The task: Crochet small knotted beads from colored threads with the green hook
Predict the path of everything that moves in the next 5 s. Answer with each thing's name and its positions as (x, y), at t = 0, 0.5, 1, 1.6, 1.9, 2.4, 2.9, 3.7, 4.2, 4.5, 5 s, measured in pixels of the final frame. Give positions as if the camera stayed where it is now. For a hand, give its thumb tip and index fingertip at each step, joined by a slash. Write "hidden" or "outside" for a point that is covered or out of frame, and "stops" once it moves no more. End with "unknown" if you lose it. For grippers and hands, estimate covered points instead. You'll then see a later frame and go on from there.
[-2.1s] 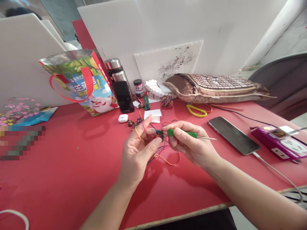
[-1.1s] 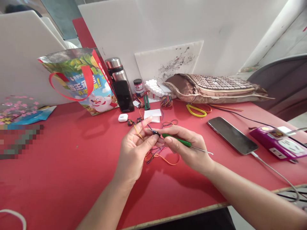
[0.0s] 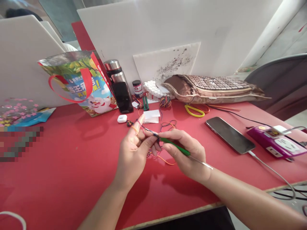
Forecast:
green crochet hook: (176, 146) (180, 138) (186, 136) (190, 135) (191, 134) (192, 133) (191, 134) (191, 134) (191, 133) (186, 137) (180, 142)
multicolored crocheted bead with trailing thread: (156, 136) (154, 136) (155, 137) (156, 140) (157, 141) (158, 143) (158, 145) (158, 145) (158, 143) (157, 140) (157, 138)
left hand: (160, 132)/(144, 112) (157, 133)/(142, 114) (158, 134)/(143, 115) (159, 136)/(149, 115) (159, 137)/(149, 116) (160, 137)/(150, 117) (160, 135)/(151, 117) (158, 135)/(152, 117) (160, 140)/(151, 115) (162, 139)/(142, 111) (162, 137)/(138, 111)
right hand: (161, 146)/(158, 139) (170, 135)/(165, 134) (173, 133)/(170, 135) (177, 131)/(174, 136) (176, 131)/(175, 136) (179, 130)/(179, 138) (177, 130)/(178, 138) (177, 130)/(178, 138) (178, 129)/(177, 137) (173, 133)/(170, 138) (165, 140)/(161, 135)

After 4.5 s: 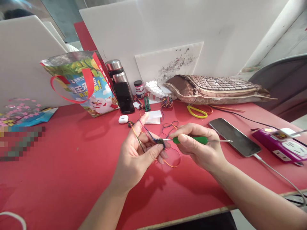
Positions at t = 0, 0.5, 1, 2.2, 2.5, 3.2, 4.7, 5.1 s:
green crochet hook: (190, 140) (183, 144) (186, 144) (192, 146) (214, 134) (205, 138) (183, 152) (183, 149)
multicolored crocheted bead with trailing thread: (160, 142) (159, 140) (163, 141) (165, 135) (185, 121) (175, 133) (160, 138) (159, 138)
left hand: (165, 141)/(144, 112) (165, 139)/(140, 112) (161, 140)/(142, 112) (133, 124)/(146, 130) (108, 114)/(119, 131) (177, 150)/(175, 155) (162, 135)/(153, 120) (160, 134)/(153, 122)
right hand: (177, 136)/(173, 140) (168, 142)/(164, 137) (171, 138)/(161, 138) (175, 137)/(168, 134) (196, 122)/(188, 117) (186, 132)/(174, 130) (170, 146)/(161, 141) (168, 147)/(159, 138)

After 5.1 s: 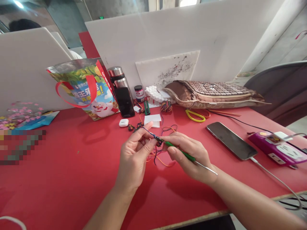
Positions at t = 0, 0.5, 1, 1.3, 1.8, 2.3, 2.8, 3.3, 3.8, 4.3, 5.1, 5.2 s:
green crochet hook: (181, 152) (184, 147) (185, 151) (186, 149) (184, 147) (183, 148) (185, 149) (182, 152) (179, 154) (177, 159) (178, 162) (178, 162)
multicolored crocheted bead with trailing thread: (159, 141) (160, 141) (157, 140) (158, 141) (159, 142) (157, 140) (159, 142) (160, 146) (156, 145) (152, 143) stops
left hand: (160, 137)/(153, 125) (158, 137)/(152, 125) (157, 136)/(149, 123) (157, 137)/(149, 122) (157, 137)/(149, 119) (156, 137)/(148, 121) (161, 139)/(153, 126) (159, 140)/(157, 131) (154, 134)/(151, 139) (152, 132)/(149, 137) stops
right hand: (168, 150)/(158, 141) (172, 143)/(162, 138) (174, 146)/(160, 138) (175, 145)/(161, 140) (172, 141)/(162, 138) (172, 144)/(161, 141) (172, 147)/(161, 139) (167, 153)/(158, 142) (166, 155)/(156, 144) (166, 160)/(153, 143) (166, 163)/(152, 143) (167, 163)/(152, 143)

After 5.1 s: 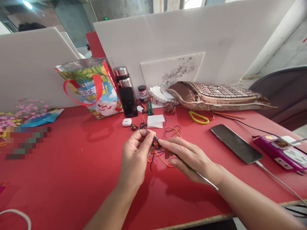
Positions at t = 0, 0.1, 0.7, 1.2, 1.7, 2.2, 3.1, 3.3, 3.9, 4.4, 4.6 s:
green crochet hook: (183, 162) (183, 162) (185, 159) (183, 153) (186, 150) (186, 149) (186, 152) (187, 151) (194, 150) (198, 148) (200, 146)
multicolored crocheted bead with trailing thread: (156, 143) (156, 143) (160, 141) (162, 140) (164, 140) (164, 142) (164, 144) (161, 143) (158, 143) (159, 146) (160, 149)
left hand: (158, 130)/(154, 137) (158, 130)/(154, 137) (161, 132)/(157, 137) (169, 140)/(156, 124) (169, 140)/(155, 121) (169, 141)/(156, 122) (172, 145)/(161, 126) (168, 145)/(156, 122) (163, 142)/(154, 121) (164, 145)/(158, 124) (164, 148)/(161, 126)
right hand: (171, 163)/(158, 142) (171, 163)/(158, 142) (172, 158)/(161, 138) (173, 148)/(165, 140) (175, 146)/(168, 140) (176, 146)/(169, 141) (173, 149)/(169, 144) (174, 148)/(170, 143) (178, 147)/(173, 144) (184, 145)/(178, 144) (189, 143)/(181, 144)

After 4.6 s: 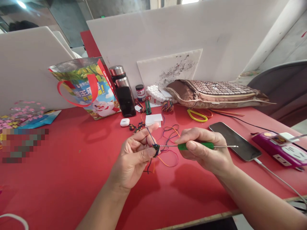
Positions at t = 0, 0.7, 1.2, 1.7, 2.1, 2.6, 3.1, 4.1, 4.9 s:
green crochet hook: (196, 146) (185, 143) (184, 146) (183, 148) (182, 143) (179, 150) (181, 145) (195, 141) (188, 157)
multicolored crocheted bead with trailing thread: (156, 149) (160, 139) (159, 142) (163, 141) (162, 141) (163, 141) (169, 152) (164, 150) (157, 143)
left hand: (160, 149)/(158, 126) (164, 140)/(152, 121) (163, 140)/(150, 121) (166, 140)/(154, 121) (163, 141)/(155, 123) (166, 140)/(158, 125) (171, 151)/(166, 130) (164, 148)/(162, 127) (159, 141)/(154, 123)
right hand: (186, 143)/(178, 144) (178, 139)/(171, 139) (174, 145)/(163, 134) (172, 146)/(163, 138) (175, 139)/(165, 137) (168, 148)/(163, 139) (176, 135)/(172, 146) (185, 133)/(179, 146) (175, 149)/(165, 152)

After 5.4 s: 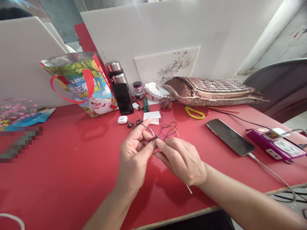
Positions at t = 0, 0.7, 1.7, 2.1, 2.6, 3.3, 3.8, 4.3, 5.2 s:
green crochet hook: (172, 164) (189, 147) (191, 141) (188, 140) (183, 143) (183, 137) (180, 142) (177, 147) (167, 143)
multicolored crocheted bead with trailing thread: (156, 139) (156, 140) (162, 147) (161, 143) (162, 145) (163, 138) (160, 140) (160, 139) (150, 140)
left hand: (158, 136)/(152, 118) (156, 137)/(156, 118) (166, 144)/(157, 118) (164, 139)/(156, 115) (161, 140)/(157, 117) (163, 135)/(153, 116) (165, 136)/(143, 114) (167, 137)/(143, 114) (155, 130)/(139, 112)
right hand: (158, 153)/(150, 143) (172, 139)/(169, 148) (180, 133)/(174, 144) (178, 132)/(170, 141) (175, 139)/(175, 144) (175, 131)/(170, 133) (170, 137)/(166, 139) (163, 143)/(161, 138) (146, 167)/(148, 166)

